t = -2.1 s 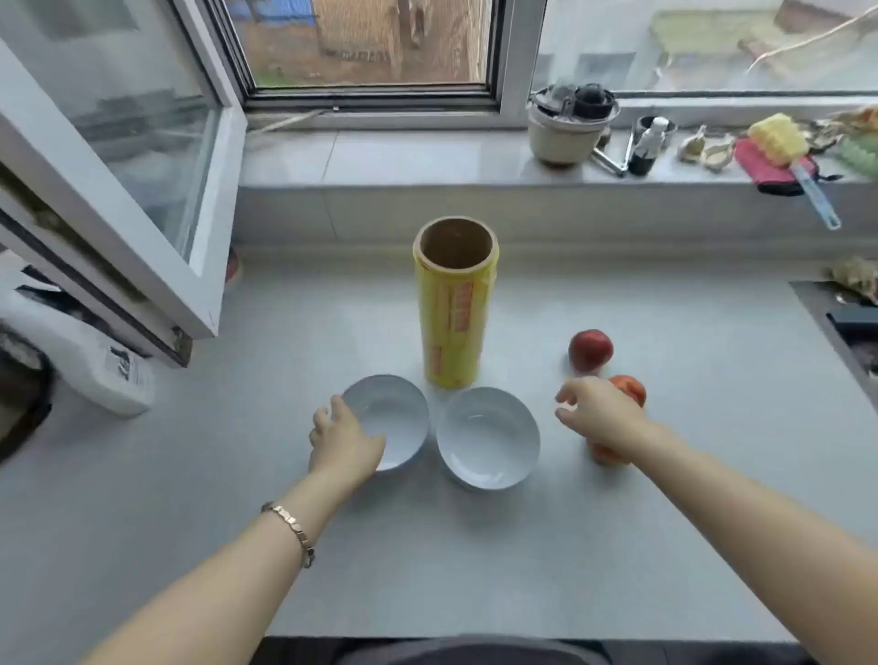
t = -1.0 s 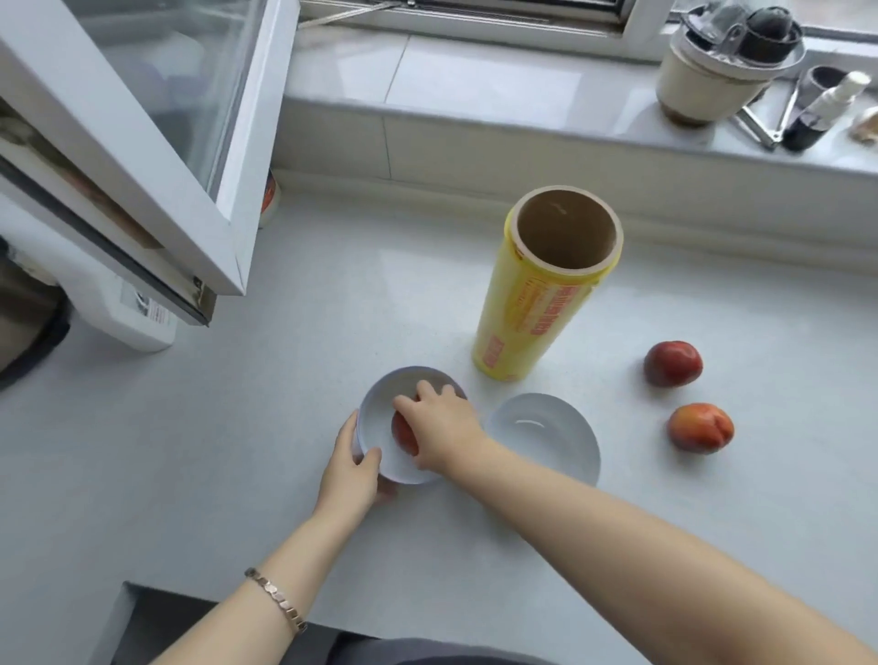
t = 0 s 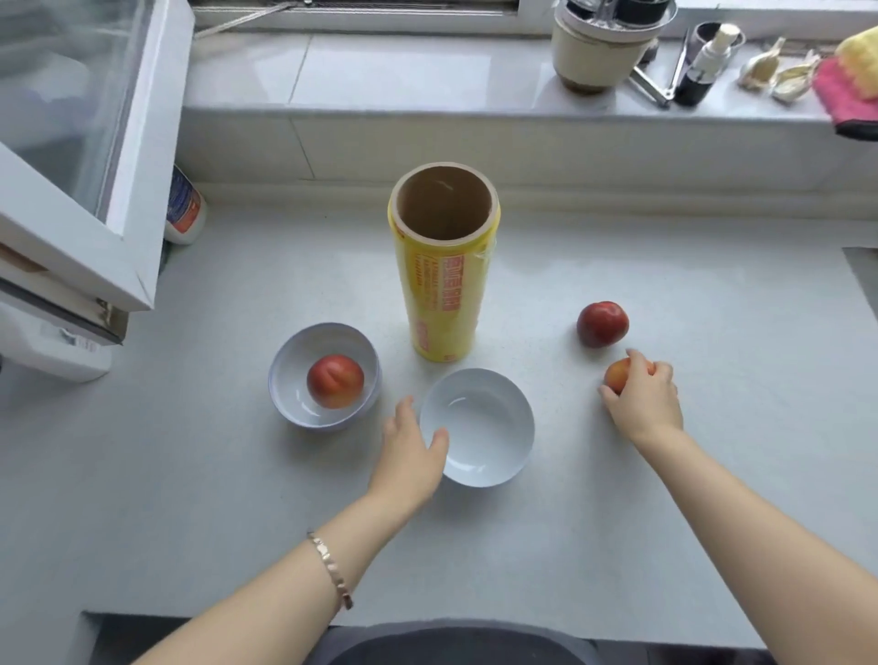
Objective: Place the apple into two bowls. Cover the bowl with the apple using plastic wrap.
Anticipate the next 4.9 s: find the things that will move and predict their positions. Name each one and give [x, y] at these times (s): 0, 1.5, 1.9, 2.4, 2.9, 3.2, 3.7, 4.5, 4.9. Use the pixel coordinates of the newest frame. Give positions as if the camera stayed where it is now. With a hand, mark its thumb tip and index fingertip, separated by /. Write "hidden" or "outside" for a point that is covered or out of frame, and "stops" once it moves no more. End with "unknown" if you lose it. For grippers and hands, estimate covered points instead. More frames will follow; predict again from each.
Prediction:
white bowl with blue rim: [325, 376] [325, 376] [325, 376] [325, 376] [325, 376] [323, 375] [315, 339] [294, 350] [294, 350]
red and yellow apple: [335, 381] [335, 381] [335, 381] [335, 381] [335, 381] [336, 380] [325, 345] [306, 354] [306, 354]
orange-red apple: [627, 377] [446, 430] [442, 432] [436, 432] [441, 401] stops
dark red apple: [602, 324] [570, 332] [485, 426] [481, 419] [487, 399] stops
yellow plastic wrap roll: [443, 270] [443, 270] [443, 270] [443, 270] [446, 260] [489, 202] [453, 409] [382, 498] [378, 513]
left hand: [437, 429]/[415, 397] [460, 451]/[454, 403] [455, 453]/[452, 403] [430, 456]/[433, 397] [408, 409]/[408, 364] [329, 417]/[281, 407] [311, 379]/[290, 354] [397, 483]/[397, 412] [389, 506]/[396, 422]
right hand: [604, 389]/[629, 354] [550, 352]/[569, 305] [493, 442]/[464, 398] [453, 429]/[461, 362] [408, 271]/[474, 201] [451, 235]/[523, 171] [441, 395]/[476, 332] [463, 400]/[448, 399] [452, 407]/[438, 409]

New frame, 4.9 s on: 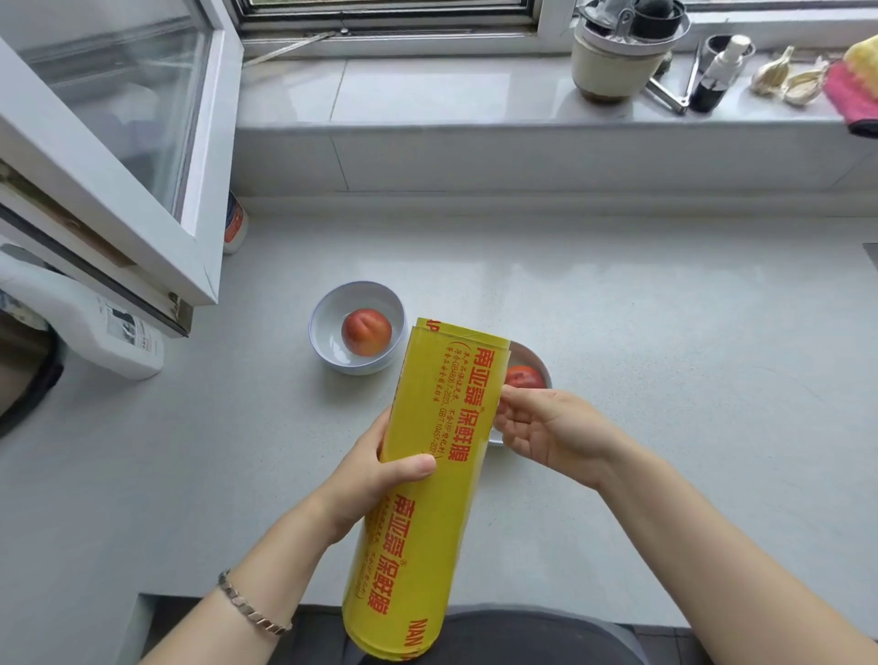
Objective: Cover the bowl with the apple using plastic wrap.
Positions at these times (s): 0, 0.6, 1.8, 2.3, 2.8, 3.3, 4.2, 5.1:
yellow plastic wrap roll: [428, 485] [425, 492] [415, 482] [421, 478] [428, 450] [413, 419] [425, 404] [426, 449]
clear plastic wrap sheet: hidden hidden hidden hidden [490, 390] [472, 390] [480, 388] [499, 402]
left hand: [446, 468]/[439, 405] [444, 473]/[437, 412] [445, 446]/[419, 400] [452, 430]/[426, 396] [451, 392]/[429, 381] [432, 361]/[400, 354] [433, 348]/[403, 350] [479, 409]/[409, 364]
right hand: [493, 389]/[479, 392] [495, 391]/[484, 384] [485, 411]/[484, 417] [459, 422]/[479, 439] [472, 414]/[486, 452] [457, 442]/[474, 465] [498, 435]/[515, 474] [493, 425]/[493, 440]

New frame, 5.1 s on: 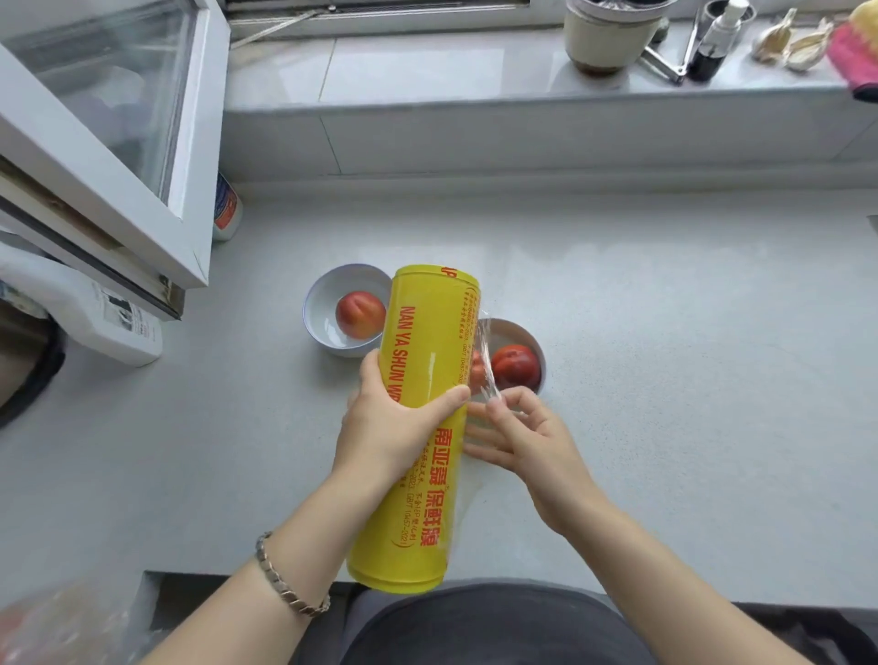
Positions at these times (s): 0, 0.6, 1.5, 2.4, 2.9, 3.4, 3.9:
plain white bowl: [499, 369] [499, 369] [499, 369] [499, 369] [496, 359] [527, 406] [553, 436]
orange-red apple: [477, 369] [477, 369] [477, 369] [477, 369] [487, 389] [496, 410] [520, 434]
dark red apple: [516, 367] [516, 367] [516, 367] [516, 367] [512, 368] [549, 410] [576, 431]
yellow plastic wrap roll: [417, 426] [470, 422] [434, 369] [435, 362] [439, 364] [431, 429] [432, 460]
clear plastic wrap sheet: [487, 377] [528, 377] [525, 363] [495, 380] [501, 379] [517, 419] [536, 438]
left hand: [467, 384]/[398, 343] [492, 414]/[459, 363] [487, 358]/[394, 312] [488, 345]/[389, 297] [483, 340]/[436, 329] [476, 409]/[398, 375] [464, 431]/[380, 408]
right hand: [482, 401]/[481, 415] [536, 364]/[530, 383] [607, 329]/[601, 342] [555, 375]/[540, 382] [538, 373]/[522, 392] [579, 418]/[570, 440] [607, 437]/[604, 458]

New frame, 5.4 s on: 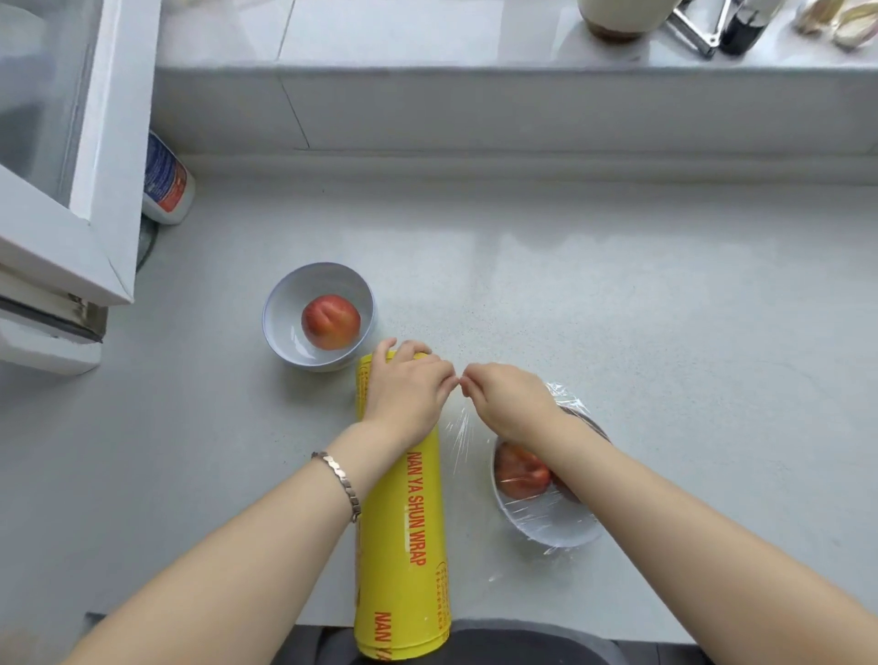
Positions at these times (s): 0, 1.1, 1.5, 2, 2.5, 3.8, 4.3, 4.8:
left hand: [459, 367]/[454, 372] [444, 387]/[447, 403] [420, 371]/[415, 357] [437, 408]/[352, 356] [435, 395]/[379, 362] [422, 394]/[366, 366] [423, 397]/[366, 367] [413, 397]/[373, 368]
right hand: [462, 373]/[468, 386] [475, 373]/[472, 386] [483, 372]/[466, 361] [443, 417]/[453, 418] [436, 412]/[455, 428] [408, 461]/[433, 436] [439, 463]/[447, 487] [473, 439]/[447, 443]

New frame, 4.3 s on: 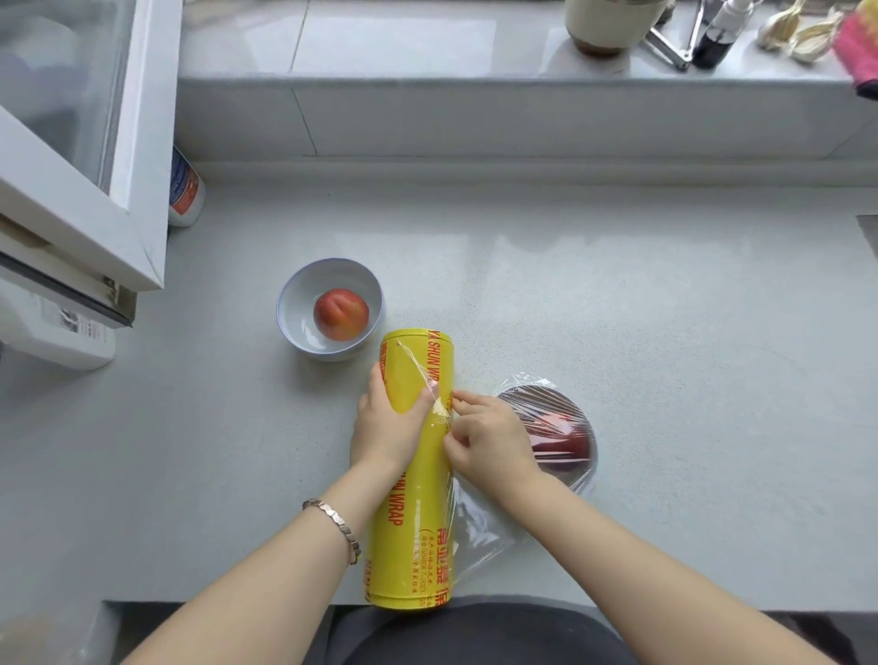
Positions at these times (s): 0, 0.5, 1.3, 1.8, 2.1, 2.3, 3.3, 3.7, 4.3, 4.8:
yellow plastic wrap roll: [413, 466] [408, 467] [409, 469] [413, 468] [412, 469] [406, 467] [415, 431] stops
left hand: [433, 380]/[377, 355] [424, 379]/[384, 355] [445, 393]/[441, 400] [447, 376]/[444, 401] [462, 398]/[446, 369] [429, 420]/[369, 381] [432, 380]/[379, 370] [434, 380]/[382, 371] [422, 379]/[386, 373] [419, 379]/[385, 371]
right hand: [451, 438]/[458, 462] [480, 419]/[455, 424] [450, 401]/[464, 421] [476, 419]/[485, 437] [467, 430]/[472, 405] [432, 460]/[447, 437] [458, 429]/[452, 426] [442, 460]/[451, 476] [432, 481]/[440, 483] [458, 497]/[463, 510]

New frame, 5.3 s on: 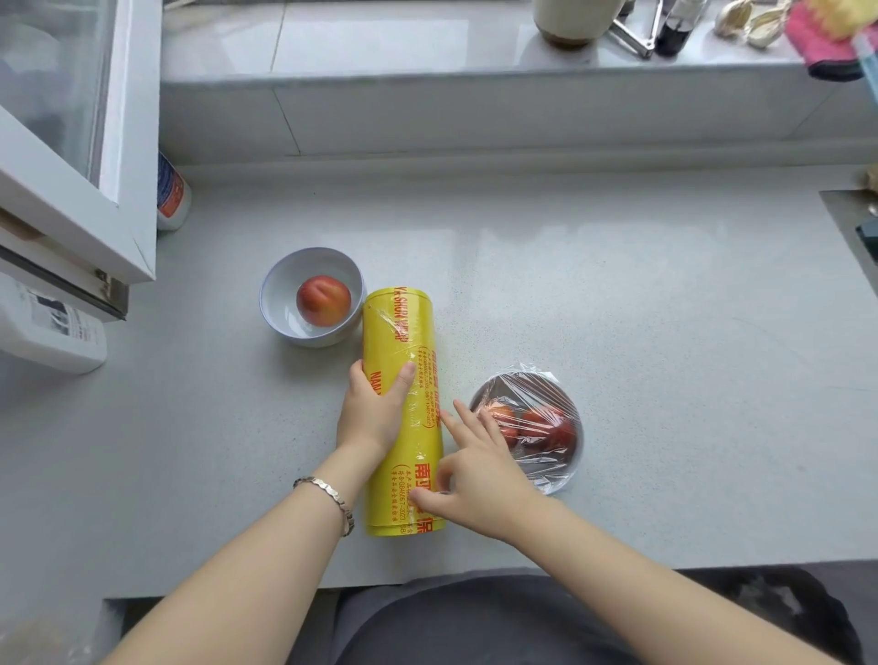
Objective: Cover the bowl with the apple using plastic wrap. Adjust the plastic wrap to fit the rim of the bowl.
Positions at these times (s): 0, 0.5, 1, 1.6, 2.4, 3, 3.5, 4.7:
plain white bowl: [525, 433] [525, 433] [527, 434] [519, 443] [471, 455] [472, 439] stops
orange-red apple: [498, 425] [498, 425] [501, 422] [496, 425] [465, 422] [472, 408] stops
dark red apple: [549, 432] [549, 432] [551, 433] [543, 437] [477, 481] [475, 466] stops
yellow plastic wrap roll: [402, 410] [402, 411] [409, 372] [433, 184] stops
clear plastic wrap sheet: [524, 433] [526, 433] [524, 434] [519, 437] [472, 442] [473, 440] [472, 422] [478, 405]
left hand: [409, 361]/[372, 356] [408, 361]/[375, 358] [444, 351]/[381, 314] [474, 217]/[396, 169] [431, 388]/[432, 393] [435, 373]/[440, 378] [447, 368]/[440, 369] [413, 336]/[421, 353]
right hand: [407, 482]/[431, 486] [467, 494]/[474, 498] [553, 387]/[560, 374] [549, 376]/[532, 377] [521, 415]/[533, 385] [475, 383]/[489, 384] [482, 365]/[494, 369] [494, 334]/[505, 357]

